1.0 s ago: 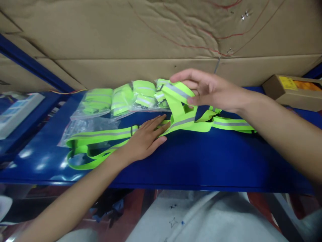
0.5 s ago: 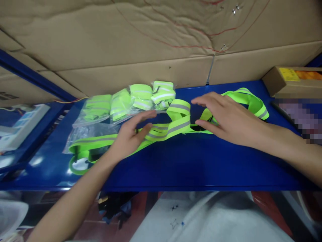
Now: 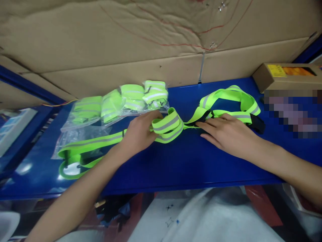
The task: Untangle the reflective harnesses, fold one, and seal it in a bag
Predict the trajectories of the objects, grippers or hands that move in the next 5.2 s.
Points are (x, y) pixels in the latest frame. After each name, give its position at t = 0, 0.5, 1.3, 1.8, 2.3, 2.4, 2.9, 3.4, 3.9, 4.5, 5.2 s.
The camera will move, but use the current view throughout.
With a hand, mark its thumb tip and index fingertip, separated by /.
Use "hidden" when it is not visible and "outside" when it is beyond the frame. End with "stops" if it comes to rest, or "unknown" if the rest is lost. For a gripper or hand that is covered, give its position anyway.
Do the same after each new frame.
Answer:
neon green reflective harness with black buckle: (174, 128) (175, 132) (181, 128) (172, 124) (173, 124) (172, 122) (168, 122) (166, 122) (167, 124) (168, 123) (165, 120)
left hand: (166, 125)/(168, 118) (165, 134)/(171, 132) (165, 133)/(167, 135) (155, 125)/(155, 127) (156, 132)/(168, 124) (186, 145)/(199, 134) (196, 140)/(192, 125) (198, 134)/(190, 127) (199, 138)/(196, 126) (199, 137)/(192, 125) (189, 129)/(182, 131)
right hand: (201, 135)/(198, 130) (202, 125)/(194, 118) (209, 119)/(206, 121) (225, 115)/(210, 102) (216, 124)/(206, 115) (217, 126)/(205, 118) (229, 108)/(226, 92) (230, 113)/(224, 117) (226, 130)/(228, 120) (237, 110)/(232, 98) (236, 120)/(226, 108)

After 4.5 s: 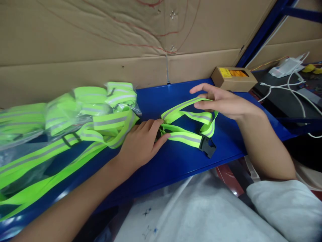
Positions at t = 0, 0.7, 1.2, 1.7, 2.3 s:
neon green reflective harness with black buckle: (133, 125) (131, 122) (131, 123) (130, 120) (124, 118)
left hand: (168, 134)/(162, 124) (158, 128)/(153, 131) (158, 130)/(154, 130) (157, 132)/(154, 114) (151, 126)/(146, 112)
right hand: (195, 105)/(190, 94) (196, 113)/(188, 104) (187, 118)/(184, 123) (177, 133)/(175, 121) (192, 120)/(190, 121)

